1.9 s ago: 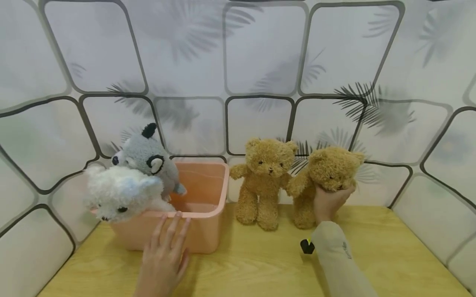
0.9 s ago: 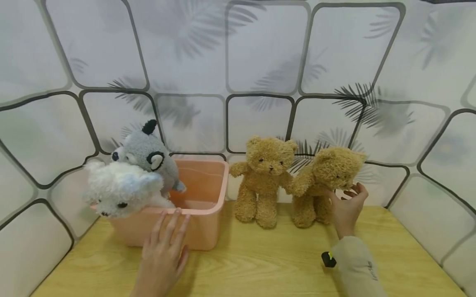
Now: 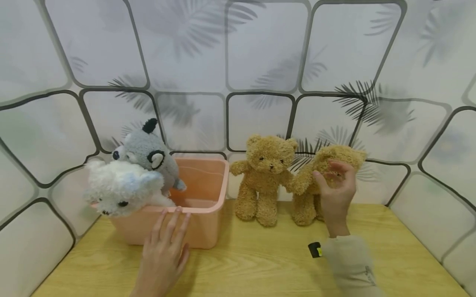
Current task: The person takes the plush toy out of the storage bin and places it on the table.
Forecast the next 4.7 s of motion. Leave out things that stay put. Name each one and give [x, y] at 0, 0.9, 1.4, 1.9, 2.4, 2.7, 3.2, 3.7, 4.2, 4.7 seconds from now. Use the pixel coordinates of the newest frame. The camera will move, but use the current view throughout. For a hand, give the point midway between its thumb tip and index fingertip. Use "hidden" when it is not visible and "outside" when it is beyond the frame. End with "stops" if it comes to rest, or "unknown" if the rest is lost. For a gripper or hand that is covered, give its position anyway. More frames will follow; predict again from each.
white teddy bear: [127, 189] [127, 189] [127, 189] [127, 189] [127, 189] [127, 189] [123, 187] [116, 187] [126, 184] [151, 178]
right hand: [321, 166] [228, 170] [205, 170] [184, 173] [159, 180] [150, 183] [142, 182] [126, 185] [139, 183] [168, 164]

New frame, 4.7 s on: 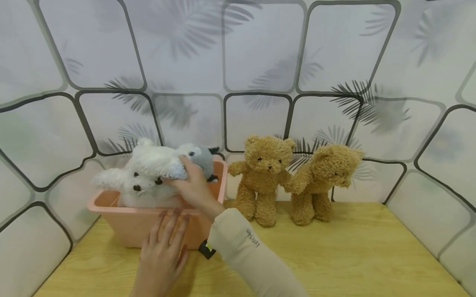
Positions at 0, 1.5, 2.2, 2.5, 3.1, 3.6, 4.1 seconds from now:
white teddy bear: [149, 179] [194, 172] [210, 174] [219, 174] [240, 174] [251, 175] [264, 175]
right hand: [166, 165] [238, 161] [259, 166] [267, 167] [286, 169] [297, 172] [311, 172]

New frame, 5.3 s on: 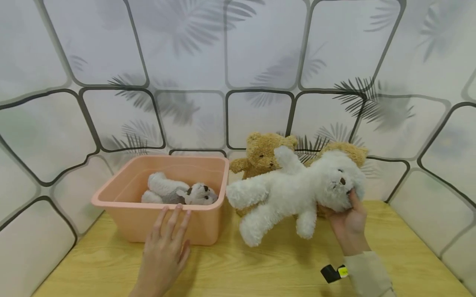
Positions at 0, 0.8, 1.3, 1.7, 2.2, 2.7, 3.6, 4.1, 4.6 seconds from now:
white teddy bear: hidden hidden [281, 196] [273, 194] [266, 195] [262, 197] [261, 200] [270, 206] [258, 209]

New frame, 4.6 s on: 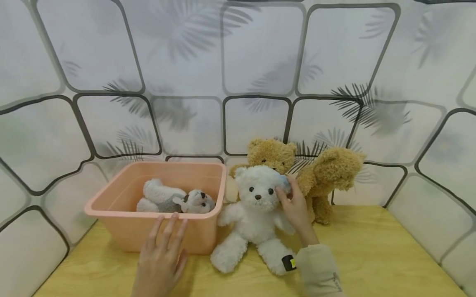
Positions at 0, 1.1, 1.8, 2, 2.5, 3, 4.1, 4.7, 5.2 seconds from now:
white teddy bear: [257, 216] [255, 218] [252, 207] stops
right hand: [278, 182] [284, 177] [267, 157] [255, 156] [234, 162] [218, 170] [199, 176] [189, 179] [187, 185]

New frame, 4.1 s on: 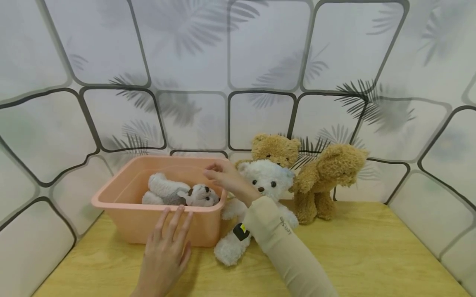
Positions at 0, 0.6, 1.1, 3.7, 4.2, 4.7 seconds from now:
gray and white plush husky: [178, 193] [178, 193] [178, 193] hidden hidden [165, 191]
right hand: [204, 171] [194, 174] [191, 179] unknown

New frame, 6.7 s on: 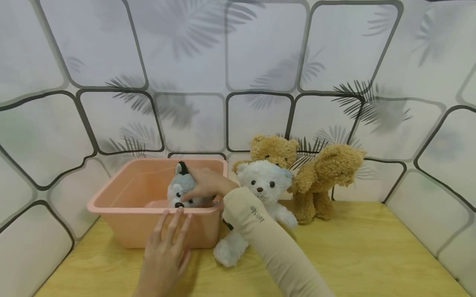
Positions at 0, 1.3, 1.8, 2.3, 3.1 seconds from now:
gray and white plush husky: [185, 190] [198, 178] [208, 177] [221, 172] [238, 174]
right hand: [180, 182] [233, 163] [245, 165] [257, 165] [277, 171]

